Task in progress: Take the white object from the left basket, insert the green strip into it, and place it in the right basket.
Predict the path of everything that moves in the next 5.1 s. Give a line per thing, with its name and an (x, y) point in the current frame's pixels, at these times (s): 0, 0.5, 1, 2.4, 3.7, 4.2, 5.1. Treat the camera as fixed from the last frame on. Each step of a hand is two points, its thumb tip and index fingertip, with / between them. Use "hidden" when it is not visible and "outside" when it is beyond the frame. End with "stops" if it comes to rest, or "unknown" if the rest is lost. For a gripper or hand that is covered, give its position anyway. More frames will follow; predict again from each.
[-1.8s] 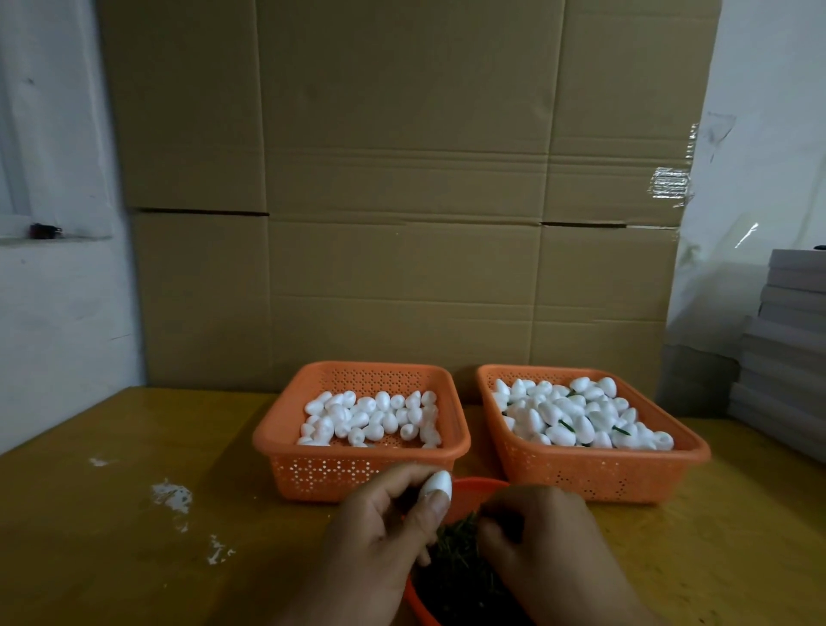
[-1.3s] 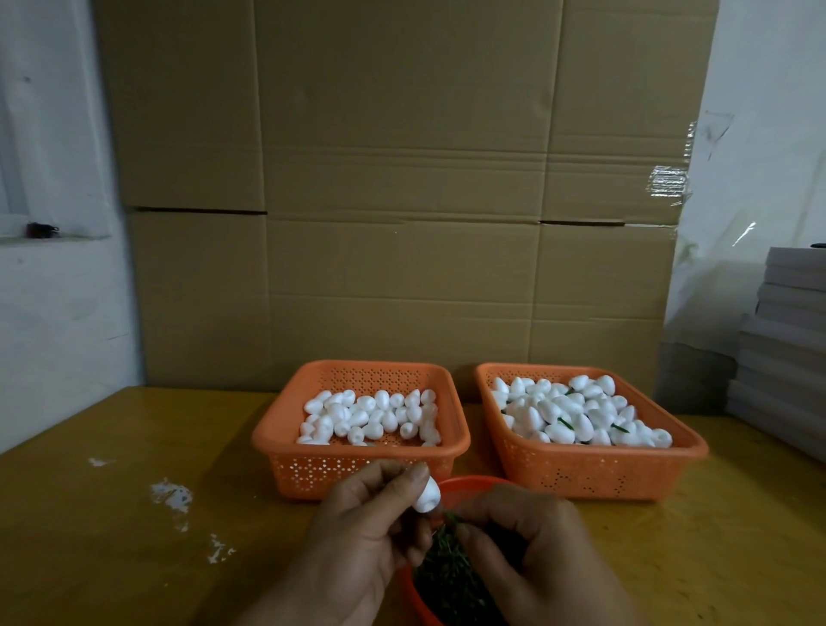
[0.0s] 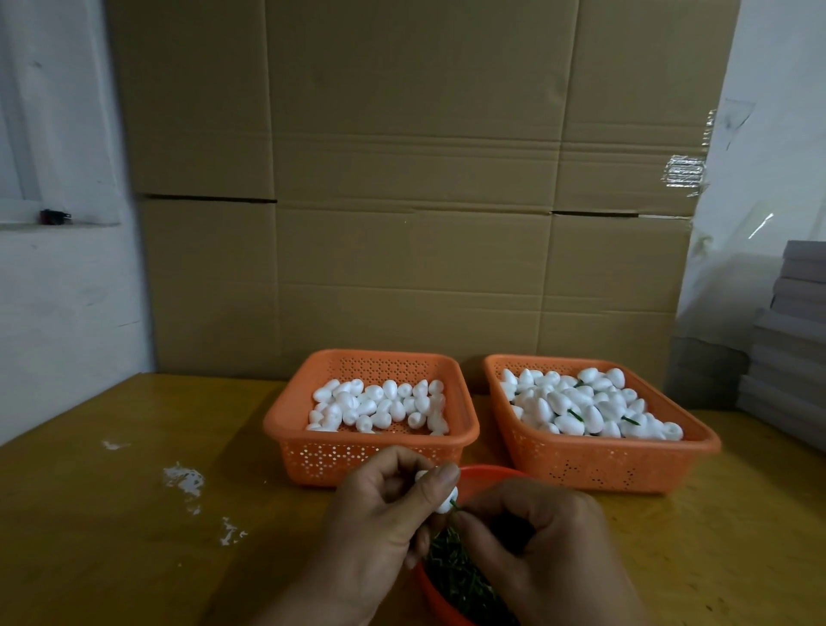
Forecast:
left hand: (460, 476)/(444, 490) (456, 457)/(459, 472) (455, 473)/(467, 486) (414, 451)/(450, 448) (406, 471)/(416, 468) (334, 401)/(336, 395) (388, 388)/(378, 395)
right hand: (454, 533)/(455, 527) (449, 531)/(448, 513) (446, 524)/(448, 521) (608, 400)/(611, 418) (506, 503)/(479, 499) (492, 513)/(474, 501) (498, 511)/(482, 500)

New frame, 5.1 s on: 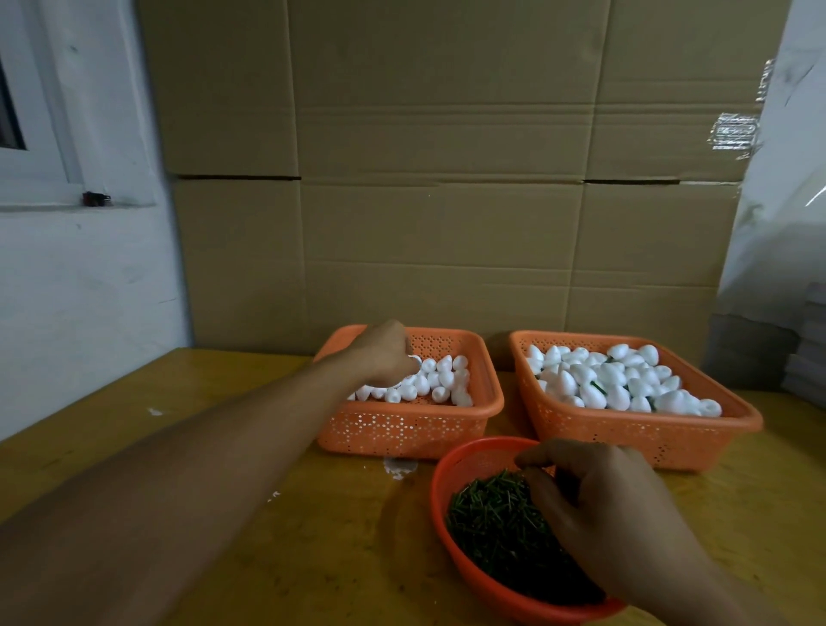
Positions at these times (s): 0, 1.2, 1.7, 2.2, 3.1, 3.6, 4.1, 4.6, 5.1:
white foam egg-shaped bud: (414, 361) (487, 472) (495, 473) (484, 464) (462, 441) (464, 442) (472, 449) (474, 434) (472, 432)
left hand: (411, 360)/(402, 367) (495, 499)/(520, 444) (512, 491)/(514, 442) (492, 457)/(490, 460) (454, 415)/(482, 450) (460, 421)/(476, 445) (474, 435)/(478, 452) (487, 440)/(491, 434) (490, 438)/(499, 453)
right hand: (522, 477)/(506, 467) (498, 551)/(505, 516) (522, 511)/(517, 514) (529, 466)/(504, 436) (496, 466)/(500, 426) (478, 478)/(477, 447) (483, 484)/(474, 462) (487, 477)/(479, 461) (479, 471)/(481, 451)

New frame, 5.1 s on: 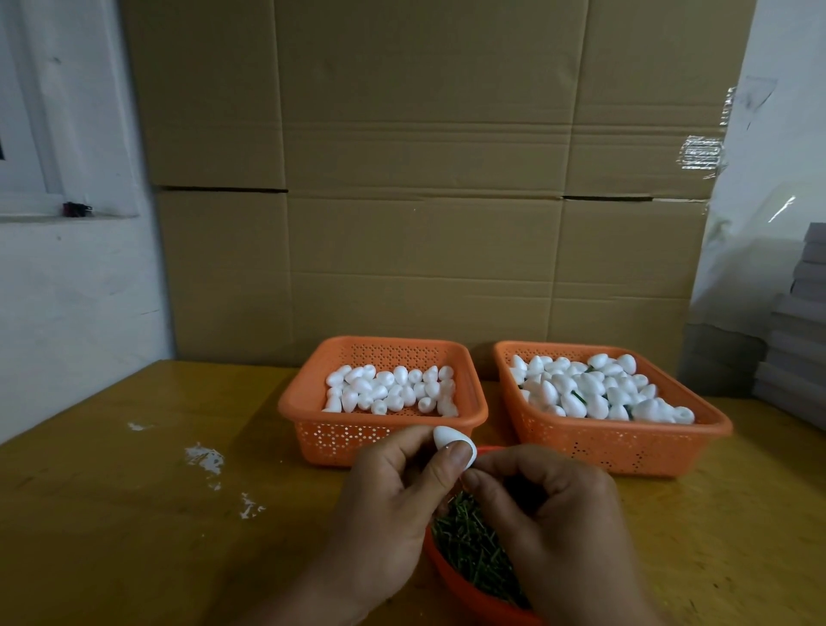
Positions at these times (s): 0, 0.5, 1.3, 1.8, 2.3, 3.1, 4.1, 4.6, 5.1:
white foam egg-shaped bud: (456, 444) (453, 442) (613, 370) hidden hidden hidden hidden hidden hidden
white foam egg-shaped bud: hidden hidden hidden hidden hidden hidden hidden (415, 367) (439, 424)
left hand: (472, 449)/(482, 464) (471, 450)/(480, 460) (487, 504)/(496, 469) (480, 509)/(492, 487) (417, 416)/(428, 413) (382, 407)/(400, 391) (390, 418)/(388, 409) (420, 380)/(425, 360) (446, 429)/(473, 429)
right hand: (463, 482)/(464, 462) (457, 480)/(454, 480) (622, 385)/(621, 395) (626, 384)/(618, 405) (536, 441)/(530, 450) (502, 494)/(495, 496) (506, 499)/(497, 499) (507, 501)/(496, 496) (505, 510)/(500, 497)

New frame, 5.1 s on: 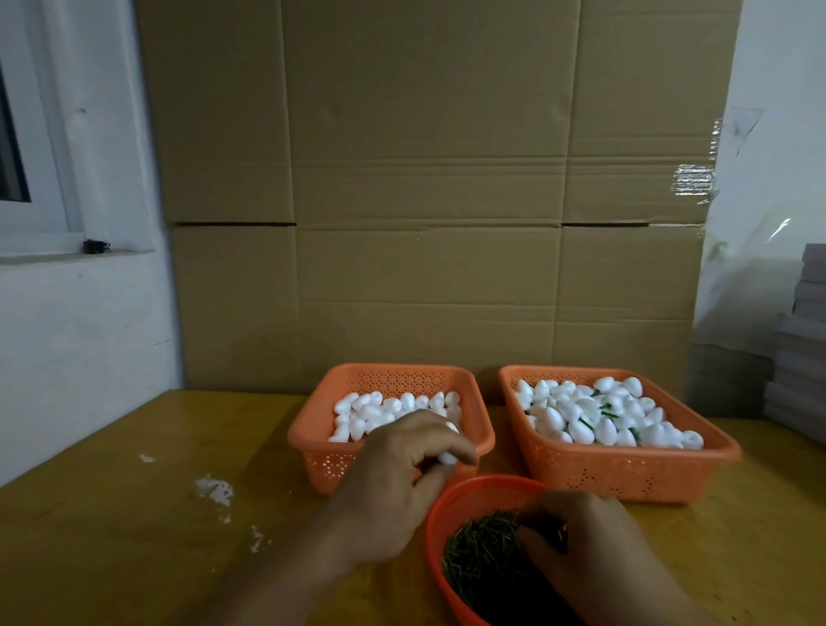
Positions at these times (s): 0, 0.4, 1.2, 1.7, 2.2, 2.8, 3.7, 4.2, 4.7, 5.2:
white foam egg-shaped bud: (447, 454) (443, 467) (435, 498) (432, 501) (435, 506) (442, 508) (476, 462) (470, 462) (533, 403) (607, 384)
short green stem: hidden hidden hidden (483, 484) (458, 503) (463, 516) hidden hidden hidden hidden
left hand: (454, 460)/(481, 459) (466, 518)/(494, 530) (429, 437)/(447, 540) (423, 436)/(428, 547) (426, 439)/(434, 549) (432, 436)/(473, 502) (485, 483)/(501, 459) (477, 477)/(501, 472) (480, 511)/(488, 489) (470, 526)/(493, 518)
right hand: (515, 541)/(510, 527) (512, 540)/(506, 529) (499, 569)/(498, 557) (495, 516)/(500, 496) (469, 529)/(478, 521) (450, 536)/(451, 535) (474, 506)/(460, 515) (481, 505)/(463, 511) (537, 427)/(534, 432) (613, 389)/(613, 397)

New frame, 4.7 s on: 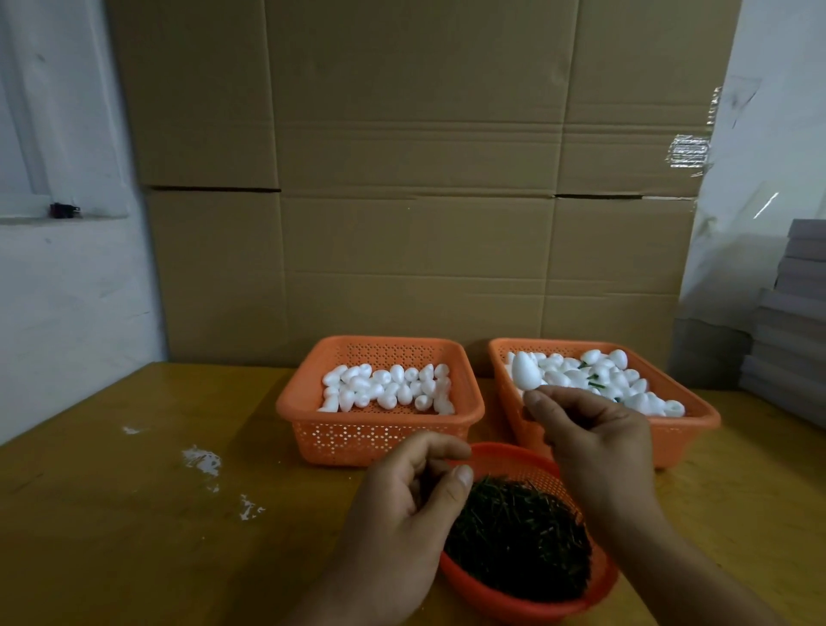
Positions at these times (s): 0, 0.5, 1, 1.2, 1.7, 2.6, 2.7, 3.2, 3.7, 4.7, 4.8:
white foam egg-shaped bud: (525, 372) (595, 355) (596, 365) hidden hidden hidden hidden hidden hidden hidden hidden
white foam egg-shaped bud: hidden hidden hidden hidden hidden hidden hidden hidden (428, 388) (440, 441) (437, 441)
left hand: (472, 475)/(480, 454) (461, 490)/(484, 482) (470, 479)/(469, 491) (458, 467)/(432, 501) (364, 342)/(376, 339) (343, 409)/(355, 388) (342, 406)/(356, 386) (382, 378)/(394, 365) (434, 396)/(444, 382) (436, 427)/(462, 445) (430, 426)/(463, 446)
right hand: (528, 395)/(526, 399) (602, 360)/(601, 368) (613, 371)/(611, 387) (607, 373)/(599, 391) (520, 452)/(509, 453) (517, 468)/(511, 472) (518, 466)/(511, 467) (519, 465)/(509, 462) (513, 463)/(500, 464) (486, 544)/(504, 525) (494, 533)/(507, 522)

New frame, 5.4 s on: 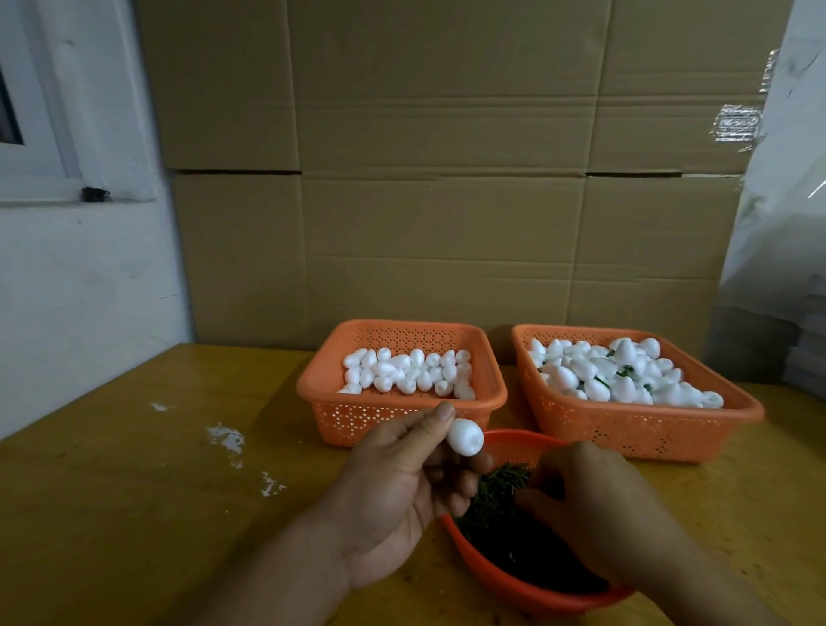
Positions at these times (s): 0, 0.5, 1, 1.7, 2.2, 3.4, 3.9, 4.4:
white foam egg-shaped bud: (465, 436) (457, 433) (458, 437) (466, 445) (474, 419) (479, 415) (530, 368) (619, 339)
left hand: (458, 408)/(484, 434) (451, 401)/(477, 436) (452, 400)/(474, 438) (464, 408)/(478, 450) (487, 423)/(490, 421) (497, 443)/(502, 403) (513, 472)/(508, 419) (518, 487)/(516, 460)
right hand: (513, 488)/(535, 500) (519, 449)/(525, 457) (497, 470)/(497, 436) (491, 470)/(491, 439) (491, 465)/(482, 457) (479, 468)/(474, 466) (526, 402)/(520, 413) (632, 355)/(627, 373)

